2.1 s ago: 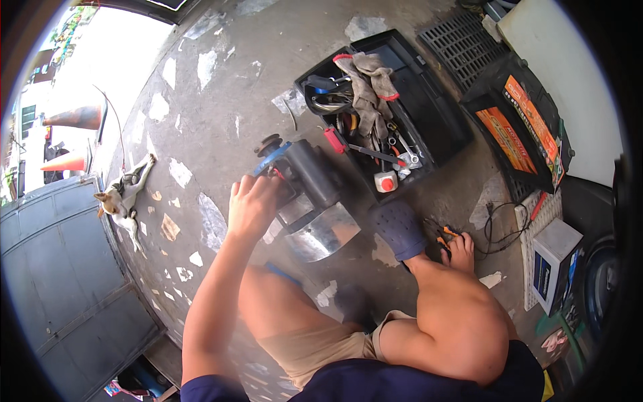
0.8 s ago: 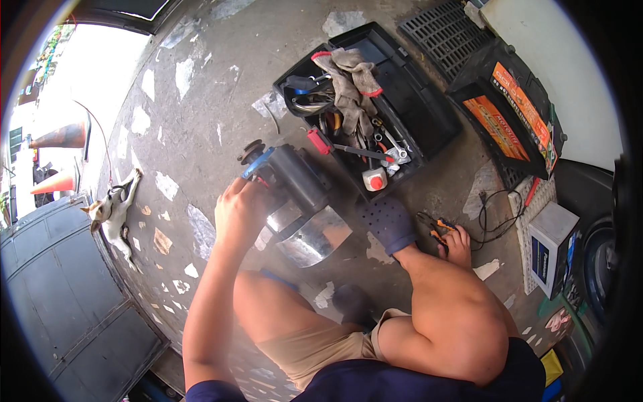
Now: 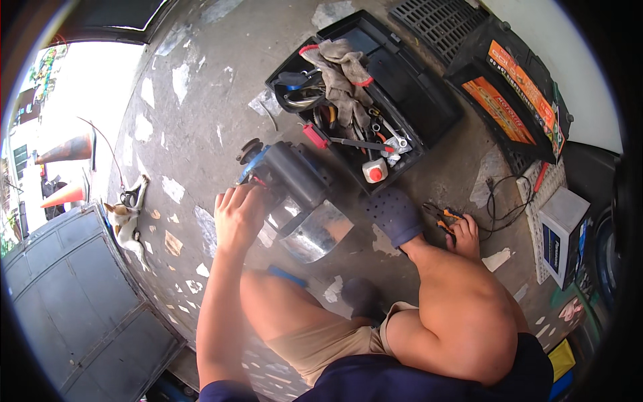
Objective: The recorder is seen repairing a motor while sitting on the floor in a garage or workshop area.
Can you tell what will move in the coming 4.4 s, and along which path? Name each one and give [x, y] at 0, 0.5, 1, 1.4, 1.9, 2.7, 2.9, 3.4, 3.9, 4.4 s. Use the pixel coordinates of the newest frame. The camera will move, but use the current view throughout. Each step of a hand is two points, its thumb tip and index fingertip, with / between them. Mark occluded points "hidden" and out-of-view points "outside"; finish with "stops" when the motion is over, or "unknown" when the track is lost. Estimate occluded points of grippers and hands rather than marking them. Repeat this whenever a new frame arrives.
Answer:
right hand: [450, 234]/[452, 225] [446, 236]/[450, 225] [447, 236]/[451, 223] [447, 237]/[451, 224] [433, 207]/[432, 199] [284, 227]/[277, 194] [285, 219]/[277, 199] [281, 222]/[280, 217] [273, 224]/[277, 217] [276, 218]/[281, 219]

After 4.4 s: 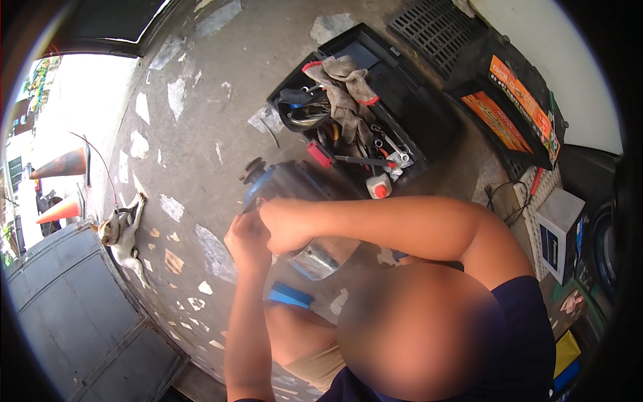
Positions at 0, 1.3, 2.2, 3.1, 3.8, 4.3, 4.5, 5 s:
orange and blue handled pliers: hidden [464, 211] [270, 200] [274, 195] [274, 199] [272, 197] [273, 196] [274, 204]
left hand: [269, 220]/[259, 214] [280, 210]/[274, 204] [283, 204]/[276, 196] [284, 206]/[282, 196] [285, 210]/[283, 201] [286, 208]/[283, 204] [286, 209]/[283, 204] [282, 205]/[281, 199]
right hand: [285, 238]/[289, 239] [473, 227]/[478, 217] [284, 196]/[275, 182] [297, 201]/[292, 183] [290, 217]/[305, 187] [290, 194]/[277, 180] [289, 193]/[278, 180] [288, 221]/[294, 192]

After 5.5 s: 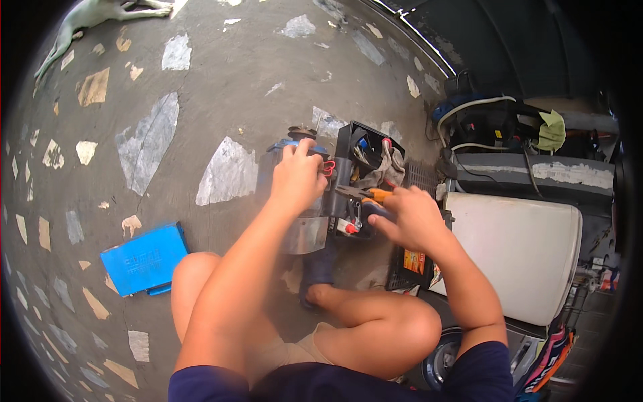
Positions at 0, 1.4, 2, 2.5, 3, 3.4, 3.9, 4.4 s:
orange and blue handled pliers: [370, 198] [334, 294] [371, 241] [359, 170] [340, 165] [340, 166] [346, 167] [341, 172]
left hand: [321, 176]/[319, 167] [295, 170]/[299, 169] [296, 173]/[300, 166] [309, 175]/[312, 160] [315, 173]/[306, 158] [315, 175]/[308, 164] [316, 179]/[311, 171] [311, 177]/[308, 172]
right hand: [374, 221]/[390, 212] [327, 302]/[328, 298] [368, 264]/[376, 258] [378, 188]/[379, 182] [372, 178]/[372, 167] [376, 178]/[376, 171] [372, 187]/[379, 180] [361, 195]/[373, 185]

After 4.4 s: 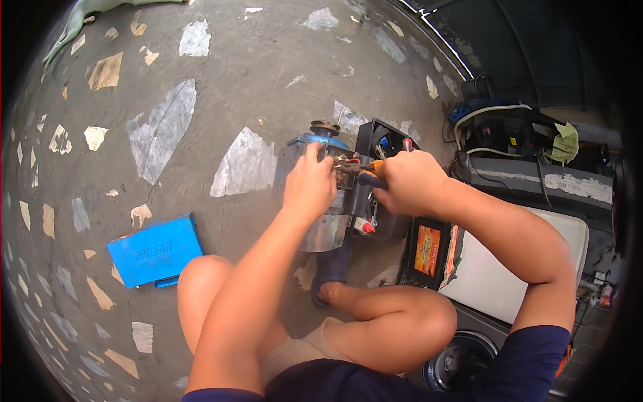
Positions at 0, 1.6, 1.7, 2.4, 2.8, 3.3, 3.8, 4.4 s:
orange and blue handled pliers: [367, 171] [357, 284] [368, 289] [365, 283] stops
bundle of grey work gloves with red cuffs: [408, 137] [408, 137] [408, 137] [408, 137] [420, 190] [423, 230] [394, 164] [360, 159]
left hand: [332, 174]/[329, 168] [293, 165]/[293, 157] [303, 166]/[302, 159] [310, 166]/[310, 155] [381, 179]/[388, 156] [412, 245]/[401, 219] [392, 154]/[373, 144] outside
right hand: [383, 195]/[395, 186] [351, 315]/[355, 304] [368, 344]/[373, 336] [390, 188]/[419, 167] [390, 202]/[394, 194] [401, 244]/[408, 235] [388, 177]/[404, 160] outside

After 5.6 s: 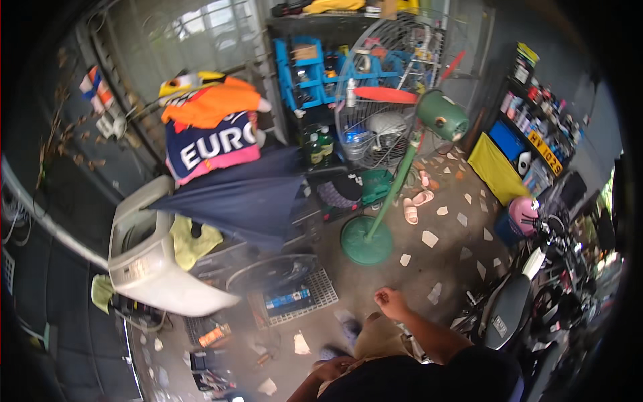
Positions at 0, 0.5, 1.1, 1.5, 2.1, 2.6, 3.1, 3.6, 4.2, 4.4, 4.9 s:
green pedestal fan with red blades: [420, 113] [420, 113] [420, 113] [420, 113] [420, 113] [420, 113] [420, 113] [420, 112] [420, 115] [420, 120] [417, 126]
left hand: [352, 369]/[357, 361] [376, 302]/[378, 299] [392, 279]/[394, 279] [370, 272]/[365, 278] [403, 277]/[397, 278] [424, 279]/[422, 279] [408, 200]/[398, 201] [463, 150]/[453, 140] [462, 152]/[452, 147] [462, 157]/[454, 152] [461, 165]/[453, 160]
right hand: [375, 296]/[377, 294] [447, 227]/[446, 225] [469, 170]/[468, 169] [483, 121]/[480, 126] [456, 95]/[460, 102] [469, 111]/[468, 114] [473, 113]/[472, 118] [456, 98]/[459, 104] [406, 68]/[403, 65] [396, 79]/[389, 76] [409, 102]/[402, 101]

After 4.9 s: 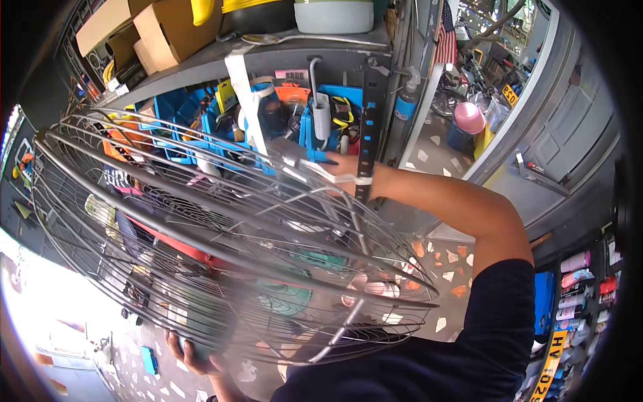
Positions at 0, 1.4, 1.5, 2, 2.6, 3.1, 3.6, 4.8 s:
green pedestal fan with red blades: [221, 266] [228, 276] [223, 271] [217, 268] [216, 255] [214, 255] hidden [212, 257]
left hand: [210, 354]/[182, 341] [230, 355]/[200, 343] [229, 356]/[200, 346] [233, 355]/[205, 346] [238, 345]/[208, 336] [242, 348]/[211, 341] unknown
right hand: [332, 196]/[323, 187] [370, 126]/[366, 115] [338, 110]/[323, 98] [239, 122]/[225, 101] [251, 96]/[247, 91] [247, 109]/[236, 98] [256, 104]/[243, 93] [301, 97]/[296, 91]

